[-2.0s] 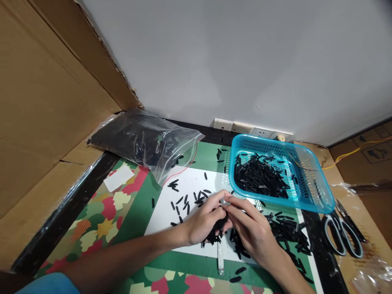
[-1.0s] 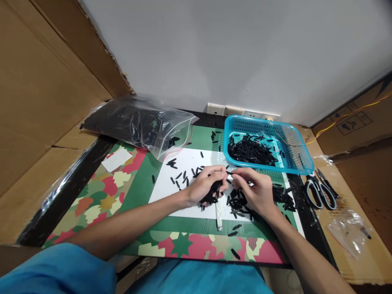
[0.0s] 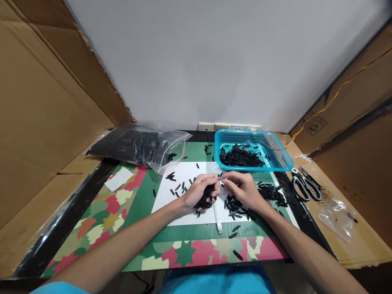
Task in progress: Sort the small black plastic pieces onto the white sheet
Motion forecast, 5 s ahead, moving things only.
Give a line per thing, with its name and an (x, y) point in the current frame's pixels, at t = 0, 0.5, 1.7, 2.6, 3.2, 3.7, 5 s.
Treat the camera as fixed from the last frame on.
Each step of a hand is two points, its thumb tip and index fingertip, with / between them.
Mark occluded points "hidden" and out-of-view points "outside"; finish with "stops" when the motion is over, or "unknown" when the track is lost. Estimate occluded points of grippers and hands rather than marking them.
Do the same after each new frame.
slim white hand tool: (217, 216) (217, 216) (247, 172) (242, 173) (242, 182) (238, 195) (238, 189)
handful of black plastic pieces: (206, 197) (195, 188) (203, 196) stops
small black plastic piece: (220, 178) (207, 168) (216, 179) stops
left hand: (219, 178)/(217, 187) (208, 166)/(205, 177) (218, 177)/(211, 191) (218, 177)/(212, 191) (220, 180)/(212, 191) (220, 182)/(212, 192) (217, 176)/(212, 189)
right hand: (224, 180)/(221, 182) (219, 196)/(215, 198) (241, 174)/(246, 168) (236, 178)/(241, 172) (231, 183)/(227, 179) (225, 187)/(223, 189) (225, 185)/(227, 187)

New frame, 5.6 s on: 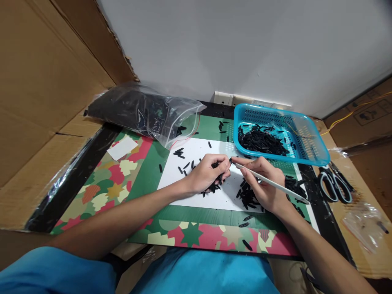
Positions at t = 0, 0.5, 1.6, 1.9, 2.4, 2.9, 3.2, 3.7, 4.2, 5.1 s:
slim white hand tool: (269, 181) (268, 180) (260, 182) (238, 189) (231, 196) stops
handful of black plastic pieces: (215, 179) (215, 179) (213, 177) (212, 177) (212, 181) (209, 179) (207, 176) (208, 177) (211, 184) (211, 182)
small black plastic piece: hidden hidden (218, 197) (218, 197) (218, 197) (218, 197) (218, 198) (229, 178) (234, 166) (232, 165)
left hand: (236, 162)/(224, 174) (235, 160)/(225, 174) (230, 156)/(219, 169) (231, 157)/(220, 169) (235, 167)/(220, 178) (229, 154)/(217, 166) (227, 152)/(217, 162) (227, 152)/(217, 164) (236, 165)/(224, 178) (233, 161)/(219, 173)
right hand: (242, 171)/(245, 174) (241, 170)/(243, 174) (242, 167)/(241, 169) (238, 171)/(234, 174) (237, 171)/(230, 168) (249, 165)/(246, 160) (221, 197)/(215, 194) (234, 175)/(233, 179) (237, 168)/(238, 168) (249, 173)/(248, 182)

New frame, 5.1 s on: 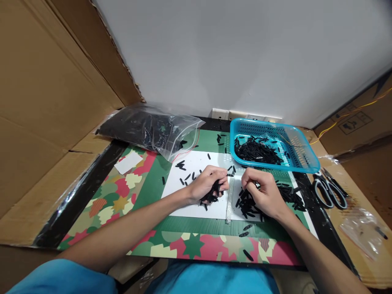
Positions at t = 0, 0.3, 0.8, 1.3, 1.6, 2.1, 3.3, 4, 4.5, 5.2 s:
handful of black plastic pieces: (212, 192) (212, 192) (212, 192) (212, 192) (212, 191) (211, 192) (212, 191) (213, 191) (212, 191) (209, 183)
small black plastic piece: (230, 175) (231, 175) (230, 175) (231, 175) (231, 173) (231, 176) (231, 176) (231, 175) (247, 167) hidden
left hand: (231, 172)/(220, 183) (231, 172)/(220, 183) (230, 172)/(220, 183) (230, 174)/(221, 183) (230, 173)/(221, 183) (230, 173)/(221, 184) (229, 172)/(220, 182) (231, 173)/(220, 182) (228, 173)/(220, 183) (221, 165)/(214, 172)
right hand: (247, 182)/(246, 191) (241, 179)/(244, 189) (237, 178)/(233, 179) (234, 178)/(234, 183) (236, 176)/(235, 183) (236, 176)/(235, 184) (238, 181)/(233, 180) (237, 180)/(233, 179) (252, 171)/(249, 170) (208, 215)/(206, 212)

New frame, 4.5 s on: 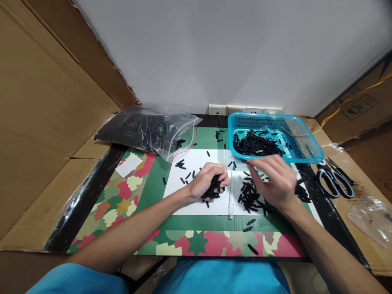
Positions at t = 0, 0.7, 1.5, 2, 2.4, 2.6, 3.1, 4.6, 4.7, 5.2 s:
slim white hand tool: (232, 197) (232, 197) (232, 197) (232, 197) (232, 197) (232, 197) (232, 197) (273, 171) (269, 177) (258, 182)
handful of black plastic pieces: (212, 189) (208, 181) (210, 192) (210, 189) (211, 188) (210, 188) (210, 189) (209, 184) stops
small black plastic piece: (207, 204) (206, 205) (229, 179) (228, 173) (228, 174) (228, 174) (229, 173) (225, 166) (225, 166) (222, 163)
left hand: (227, 169)/(220, 180) (220, 162)/(213, 170) (230, 170)/(220, 182) (229, 168)/(219, 178) (228, 169)/(218, 178) (229, 169)/(218, 178) (229, 169)/(219, 178) (225, 164)/(217, 173) (225, 164)/(217, 173) (223, 161)/(217, 171)
right hand: (251, 166)/(248, 165) (210, 213)/(208, 209) (233, 177)/(231, 169) (233, 176)/(229, 171) (232, 176)/(230, 177) (232, 176)/(230, 177) (235, 173)/(232, 174) (251, 165)/(257, 171) (249, 167)/(252, 175) (240, 172)/(248, 181)

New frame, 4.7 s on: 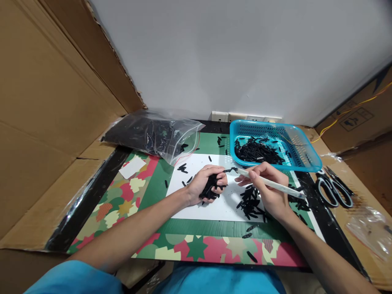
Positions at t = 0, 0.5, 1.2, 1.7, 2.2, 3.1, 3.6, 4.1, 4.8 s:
slim white hand tool: (269, 183) (258, 188) (255, 186) (251, 193) (250, 195) (239, 194) (237, 194) (231, 195) (231, 195)
handful of black plastic pieces: (210, 188) (211, 186) (211, 186) (212, 188) (213, 188) (212, 184) (211, 188) (214, 197) (213, 194)
small black plastic piece: (227, 171) (225, 168) (225, 167) (225, 168) (224, 167) (221, 164) (222, 168) (230, 178) (230, 178)
left hand: (227, 169)/(219, 177) (225, 166)/(219, 176) (226, 166)/(220, 176) (227, 168)/(221, 177) (229, 169)/(223, 179) (223, 165)/(220, 175) (225, 171)/(219, 179) (233, 182)/(221, 190) (231, 175)/(222, 186)
right hand: (250, 173)/(253, 180) (242, 177)/(249, 186) (240, 176)/(249, 188) (234, 180)/(244, 190) (235, 181)/(241, 189) (230, 181)/(227, 172) (239, 185)/(225, 184) (237, 178)/(229, 170) (234, 180)/(230, 178)

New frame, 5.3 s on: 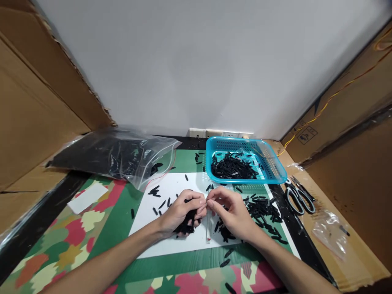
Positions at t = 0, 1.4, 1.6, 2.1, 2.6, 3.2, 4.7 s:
handful of black plastic pieces: (187, 222) (178, 216) (179, 218) (183, 224) (183, 223) (185, 227) (187, 229)
left hand: (208, 199)/(198, 214) (196, 187)/(187, 208) (200, 189)/(191, 208) (204, 198)/(196, 212) (203, 197)/(196, 211) (205, 197)/(199, 216) (206, 202)/(201, 218)
right hand: (208, 203)/(206, 205) (211, 211)/(205, 209) (214, 203)/(211, 207) (211, 205)/(206, 206) (212, 205)/(208, 204) (235, 185)/(233, 174) (211, 198)/(212, 205)

